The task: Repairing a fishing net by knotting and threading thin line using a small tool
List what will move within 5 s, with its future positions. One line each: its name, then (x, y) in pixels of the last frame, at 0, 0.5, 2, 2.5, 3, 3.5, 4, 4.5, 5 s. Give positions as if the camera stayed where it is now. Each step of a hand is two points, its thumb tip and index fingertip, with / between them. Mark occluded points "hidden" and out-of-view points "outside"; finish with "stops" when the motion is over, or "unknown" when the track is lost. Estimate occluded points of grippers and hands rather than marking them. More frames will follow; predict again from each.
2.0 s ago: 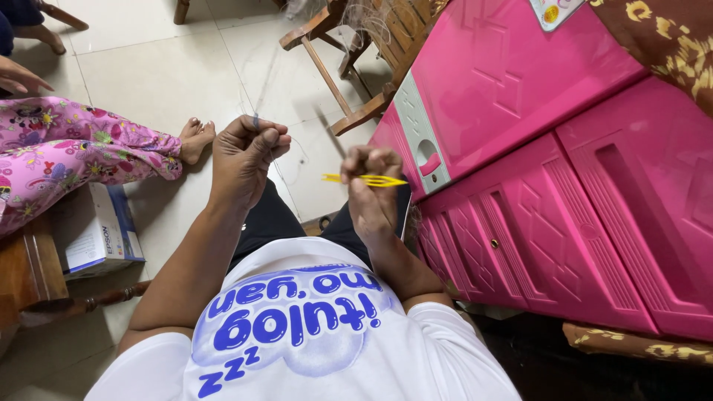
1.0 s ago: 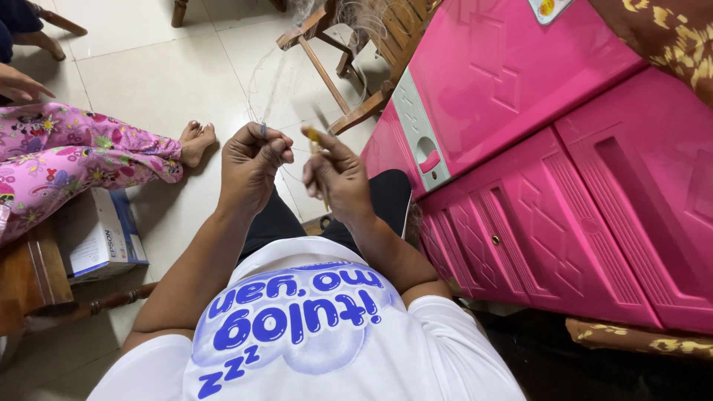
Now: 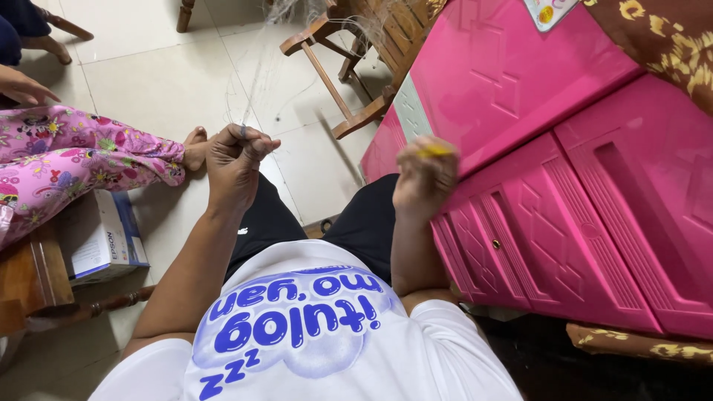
yellow netting needle: (432, 150) (307, 135) (425, 216) (286, 216) (288, 149) (280, 171) (325, 185) (348, 181) (348, 193)
clear nylon fishing net: (256, 78) (272, 88) (253, 85) (271, 98) (263, 93) (273, 95) (248, 86) (224, 87) (222, 84)
left hand: (262, 140)/(256, 138) (274, 158)/(269, 155) (254, 146)/(251, 143) (286, 169)/(272, 158) (266, 157)/(258, 155) (279, 160)/(270, 157) (259, 151)/(250, 149) (233, 145)/(222, 144) (229, 148)/(215, 152)
right hand: (424, 152)/(432, 150) (308, 141)/(308, 132) (436, 227)/(444, 235) (287, 216)/(265, 199) (292, 151)/(284, 144) (284, 170)/(285, 154) (319, 187)/(314, 176) (333, 172)/(327, 170) (327, 188)/(322, 188)

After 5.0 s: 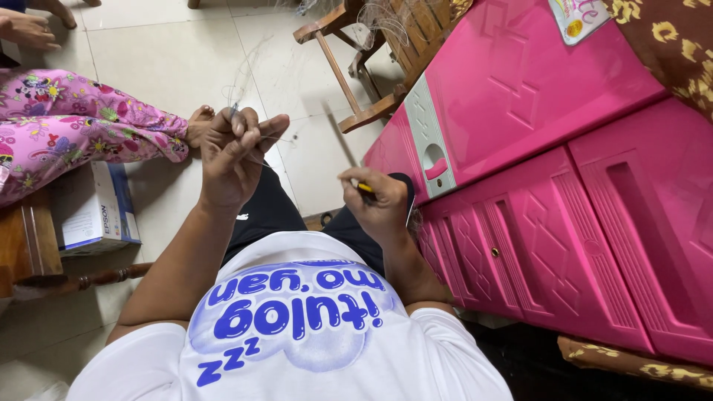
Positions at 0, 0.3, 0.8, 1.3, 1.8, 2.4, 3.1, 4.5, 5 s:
yellow netting needle: (364, 187) (323, 230) (376, 184) (347, 185) (317, 134) (301, 167) (345, 211) (365, 222) (330, 162)
clear nylon fishing net: (247, 67) (274, 76) (251, 64) (287, 72) (281, 66) (281, 71) (268, 70) (288, 82) (287, 82)
left hand: (248, 132)/(234, 135) (276, 148)/(258, 150) (245, 133)/(233, 127) (291, 133)/(283, 134) (281, 130)/(275, 130) (286, 132)/(280, 130) (279, 128)/(270, 123) (285, 163)/(278, 157) (293, 159)/(280, 151)
right hand: (343, 180)/(340, 180) (295, 220)/(292, 223) (346, 181)/(342, 179) (370, 198)/(307, 164) (316, 129)/(320, 125) (305, 197)/(314, 187) (330, 205)/(323, 199) (344, 219)/(331, 207) (331, 168)/(316, 146)

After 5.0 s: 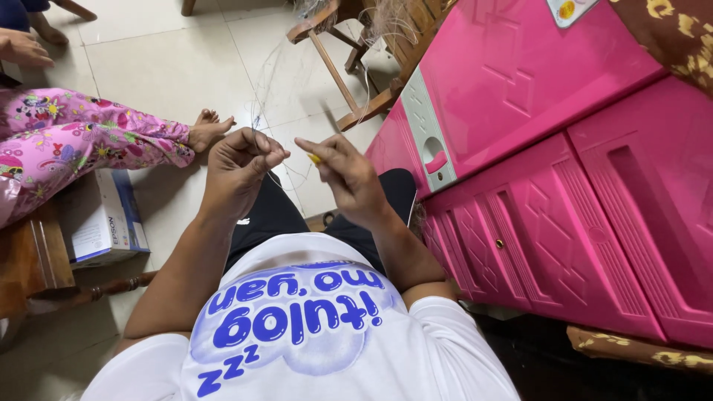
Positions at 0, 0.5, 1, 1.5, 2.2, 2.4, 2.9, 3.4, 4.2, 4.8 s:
yellow netting needle: (315, 159) (288, 157) (377, 244) (385, 185) (346, 144) (366, 142) (368, 145) (370, 149) (362, 152) (356, 155)
clear nylon fishing net: (267, 80) (273, 80) (264, 79) (250, 73) (317, 91) (314, 95) (277, 87) stops
left hand: (279, 158)/(266, 151) (276, 155)/(267, 146) (274, 144)/(264, 142) (264, 137)/(250, 137) (309, 120)/(319, 115) (286, 109)/(292, 107) (266, 119)/(278, 110) (274, 123)/(285, 118) (281, 130)/(285, 113) (290, 141)/(293, 146)
right hand: (317, 165)/(300, 144) (298, 151)/(293, 148) (386, 266)/(393, 250) (357, 169)/(354, 164) (314, 142)/(315, 135) (339, 131)/(339, 129) (349, 131)/(349, 131) (350, 134)/(350, 132) (338, 141)/(338, 139) (335, 145)/(333, 144)

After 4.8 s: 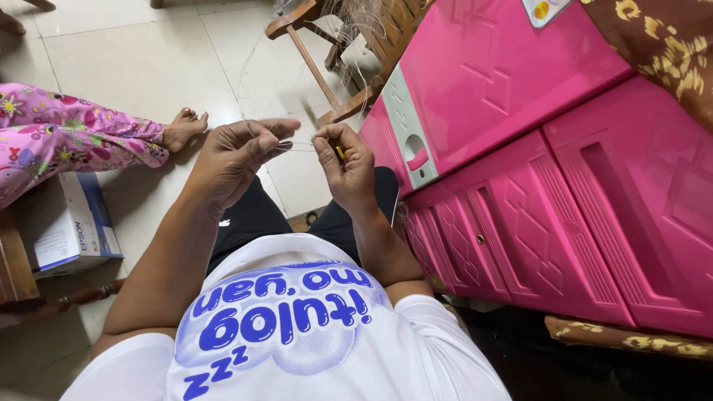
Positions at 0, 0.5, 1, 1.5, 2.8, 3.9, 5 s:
clear nylon fishing net: (256, 78) (262, 79) (256, 77) (253, 77) (269, 83) (272, 81) (257, 73)
left hand: (271, 138)/(274, 142) (279, 134)/(284, 114) (268, 136)/(271, 149) (269, 135)/(271, 143) (288, 149)/(288, 124) (285, 147)/(292, 126) (251, 127)/(256, 140)
right hand: (318, 141)/(316, 140) (311, 143)/(310, 142) (313, 145)/(309, 144) (311, 145)/(309, 146) (304, 147)/(303, 147) (305, 147)/(303, 148) (313, 142)/(310, 141)

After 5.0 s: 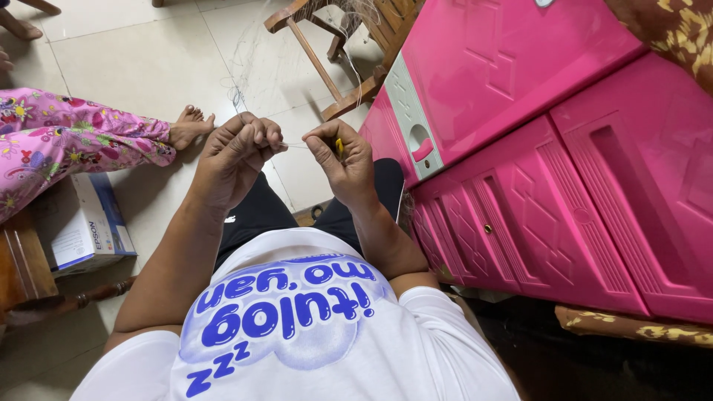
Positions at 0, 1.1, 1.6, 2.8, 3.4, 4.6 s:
yellow netting needle: (340, 146) (339, 163) (344, 174) (327, 197) (302, 156) (391, 158)
clear nylon fishing net: (252, 71) (259, 65) (245, 73) (218, 67) (226, 71) (206, 67)
left hand: (248, 126)/(253, 139) (266, 126)/(274, 122) (252, 125)/(258, 130) (246, 129)/(226, 131) (257, 134)/(239, 136) (230, 126)/(212, 129)
right hand: (310, 140)/(307, 139) (306, 142)/(304, 146) (303, 155)/(300, 149) (338, 203)/(299, 155) (299, 162)/(317, 118) (433, 166)/(431, 155)

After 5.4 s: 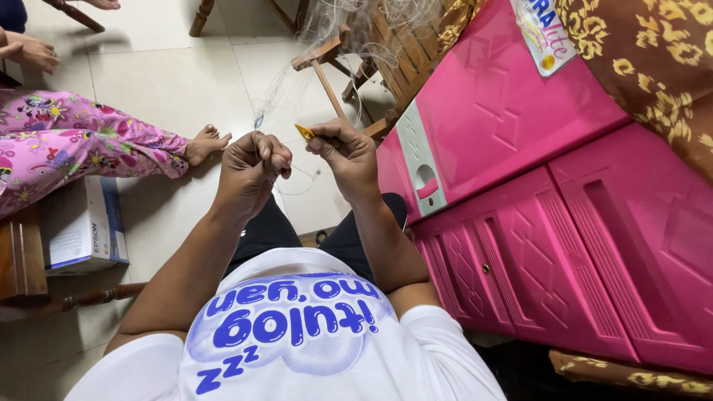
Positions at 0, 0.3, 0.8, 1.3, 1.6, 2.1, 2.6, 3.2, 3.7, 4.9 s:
yellow netting needle: (308, 134) (308, 144) (356, 185) (362, 175) (304, 207) (308, 159) (308, 172) (286, 236) (331, 188) (313, 213)
clear nylon fishing net: (273, 89) (281, 97) (279, 94) (272, 97) (284, 102) (283, 103) (290, 104) (291, 104) (269, 94) (280, 99)
left hand: (280, 157)/(264, 158) (290, 163)/(274, 163) (288, 160)/(272, 160) (278, 162)/(267, 159) (295, 171)/(286, 160) (295, 167)/(285, 162) (295, 166)/(287, 162) (302, 168)/(293, 165) (280, 154)/(270, 153) (287, 165)/(278, 171)
right hand: (310, 140)/(311, 130) (311, 151)/(313, 141) (361, 188)/(363, 190) (354, 185)/(352, 163) (303, 213)/(290, 189) (309, 167)/(307, 154) (305, 172)/(310, 161) (274, 277)/(276, 278) (321, 184)/(315, 174) (299, 207)/(295, 207)

